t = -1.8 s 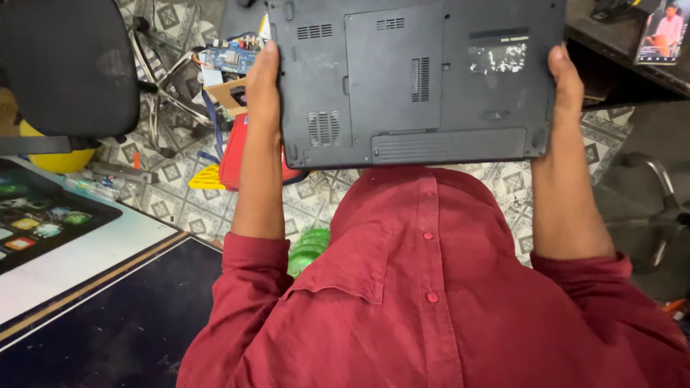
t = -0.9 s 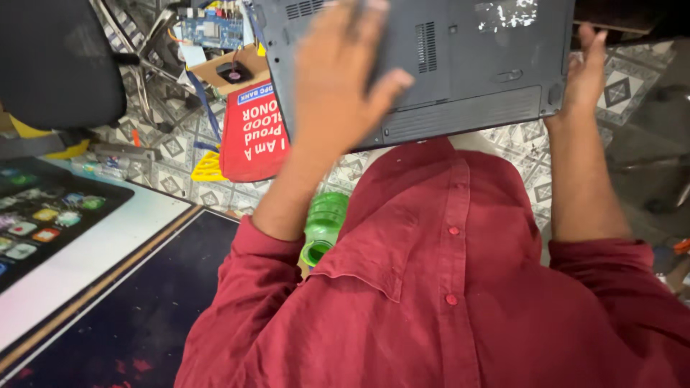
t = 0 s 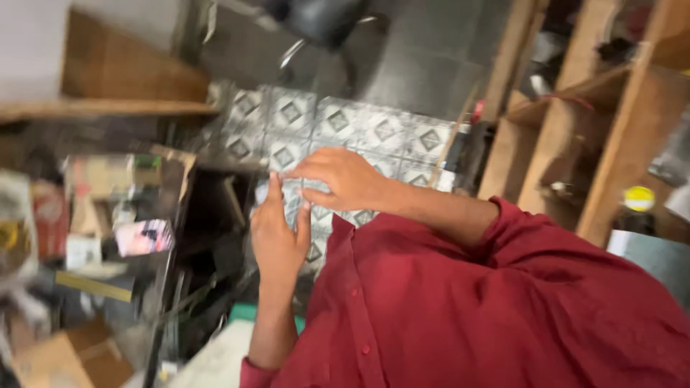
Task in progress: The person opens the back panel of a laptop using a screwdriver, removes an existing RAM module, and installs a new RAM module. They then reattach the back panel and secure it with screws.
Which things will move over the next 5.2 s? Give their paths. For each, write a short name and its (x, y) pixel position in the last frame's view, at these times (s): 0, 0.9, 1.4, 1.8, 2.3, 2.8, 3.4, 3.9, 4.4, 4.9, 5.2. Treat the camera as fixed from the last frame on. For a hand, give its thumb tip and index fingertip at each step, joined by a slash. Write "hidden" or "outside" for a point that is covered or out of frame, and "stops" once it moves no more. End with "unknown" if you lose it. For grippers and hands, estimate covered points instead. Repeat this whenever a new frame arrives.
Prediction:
blue screwdriver: hidden hidden outside outside (297, 100) (245, 310) outside outside outside outside outside
left hand: (304, 205)/(275, 178) outside outside outside (376, 123)/(355, 125) (340, 301)/(327, 303) outside outside outside outside outside
right hand: (305, 195)/(294, 180) outside outside outside (302, 93)/(265, 102) (252, 308)/(217, 321) outside outside outside outside outside

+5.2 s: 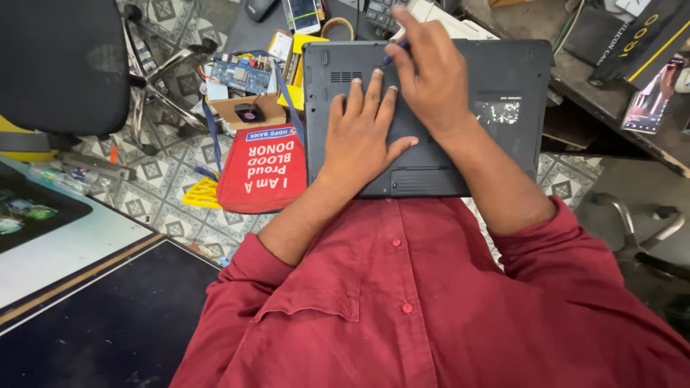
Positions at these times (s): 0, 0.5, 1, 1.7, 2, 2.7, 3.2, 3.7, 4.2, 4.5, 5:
blue screwdriver: (397, 51) (380, 63) (387, 55) (393, 49) (399, 48) (437, 35) (414, 153) (403, 167) (386, 174) (392, 173) (384, 180)
left hand: (415, 141)/(390, 86) (414, 139)/(386, 89) (399, 125)/(388, 90) (380, 74)/(372, 67) (378, 85)/(375, 62) (385, 71)/(377, 58) (352, 129)/(350, 124) (353, 148)/(351, 141) (380, 179)/(374, 172) (377, 180)/(371, 172) (360, 179)/(361, 169)
right hand: (389, 47)/(395, 10) (382, 58)/(370, 37) (381, 57)/(391, 27) (386, 55)/(397, 26) (395, 53)/(406, 24) (437, 34)/(464, 4) (412, 146)/(429, 130) (397, 164)/(406, 158) (385, 176)/(381, 177) (386, 173)/(390, 175) (372, 190)/(370, 187)

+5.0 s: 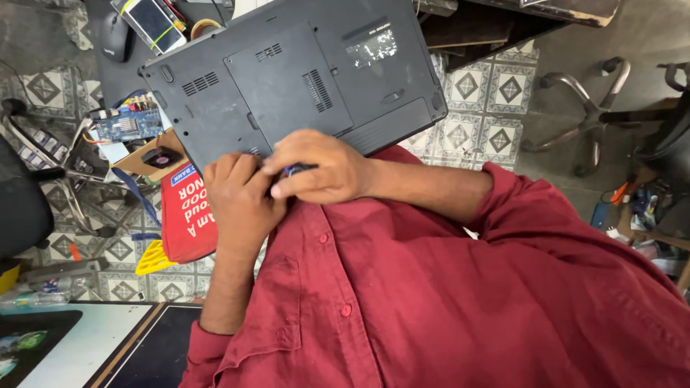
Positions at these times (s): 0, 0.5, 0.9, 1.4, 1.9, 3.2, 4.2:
blue screwdriver: (293, 170) (299, 148) (300, 154) (296, 155) (327, 139) (346, 136) (323, 162)
left hand: (281, 177)/(275, 168) (293, 170)/(286, 160) (297, 168)/(288, 154) (298, 158)/(290, 151) (287, 161)/(282, 157) (242, 139)/(229, 136) (247, 138)/(230, 137)
right hand: (291, 185)/(280, 185) (302, 147)/(303, 134) (301, 158)/(302, 139) (298, 152)/(296, 148) (331, 134)/(335, 124) (354, 134)/(375, 119) (316, 166)/(322, 162)

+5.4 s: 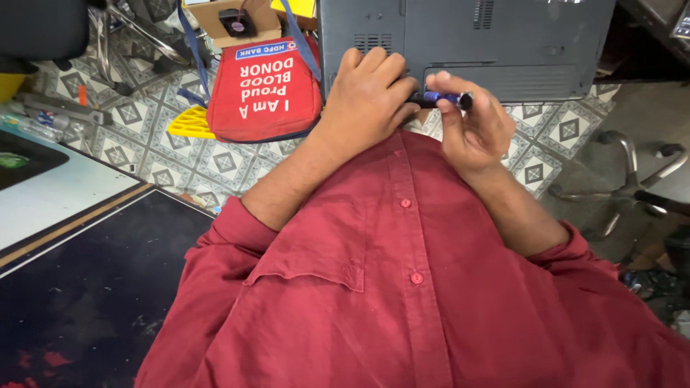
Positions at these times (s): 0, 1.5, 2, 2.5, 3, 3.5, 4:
blue screwdriver: (438, 98) (539, 43) (533, 38) (524, 40) (521, 44) (551, 64) (593, 82)
dark grey laptop back panel: (453, 24) (453, 24) (460, 19) (460, 20) (457, 22) outside (558, 32)
left hand: (416, 112)/(411, 90) (407, 107)/(398, 84) (411, 108)/(410, 79) (407, 92)/(408, 86) (408, 89)/(402, 92) (406, 58)/(400, 75) (493, 108)/(491, 96)
right hand: (443, 96)/(471, 80) (506, 38)/outside (504, 24)/outside (498, 27)/(506, 13) (495, 38)/(506, 10) (542, 5)/(559, 22) (588, 47)/(613, 5)

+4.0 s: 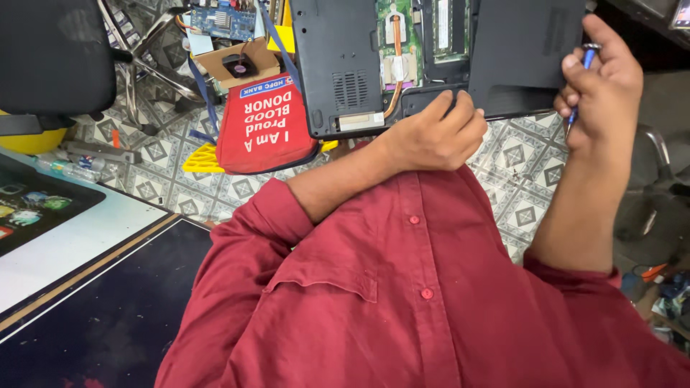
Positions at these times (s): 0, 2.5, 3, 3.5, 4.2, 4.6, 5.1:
blue screwdriver: (580, 86) outside outside outside (520, 143) (642, 244) outside
dark grey laptop back panel: (523, 48) (544, 42) stops
green RAM module with white label: (448, 26) (442, 22) (451, 21) (469, 13) (473, 124) (625, 193) outside
right hand: (568, 54)/(590, 10) (441, 22)/(455, 27) (454, 23)/(464, 27) (488, 14)/(495, 17) (489, 136)/(486, 135) (572, 212)/(629, 207) outside

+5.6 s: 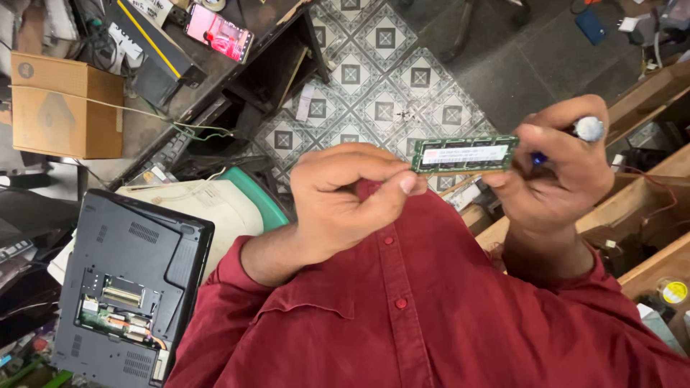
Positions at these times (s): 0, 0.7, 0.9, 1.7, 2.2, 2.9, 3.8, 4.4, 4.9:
blue screwdriver: (558, 147) (547, 145) (544, 145) (534, 173) (523, 174) (413, 166) (174, 244) hidden hidden
green RAM module with white label: (465, 155) (455, 156) (456, 158) (451, 184) (441, 183) (353, 189) (158, 266) (157, 252) (158, 255)
left hand: (408, 178)/(408, 169) (399, 181)/(399, 172) (406, 187)/(403, 177) (405, 212)/(402, 204) (394, 205)/(396, 201) (327, 203)/(320, 195) (140, 340)/(150, 328) (121, 330)/(131, 319) (116, 322)/(127, 313)
right hand: (483, 171)/(528, 121) (471, 172)/(515, 118) (471, 171)/(509, 123) (466, 198)/(501, 152) (460, 200)/(491, 154) (384, 197)/(385, 176) (162, 263)/(156, 252) (154, 250)/(153, 241) (154, 253)/(153, 244)

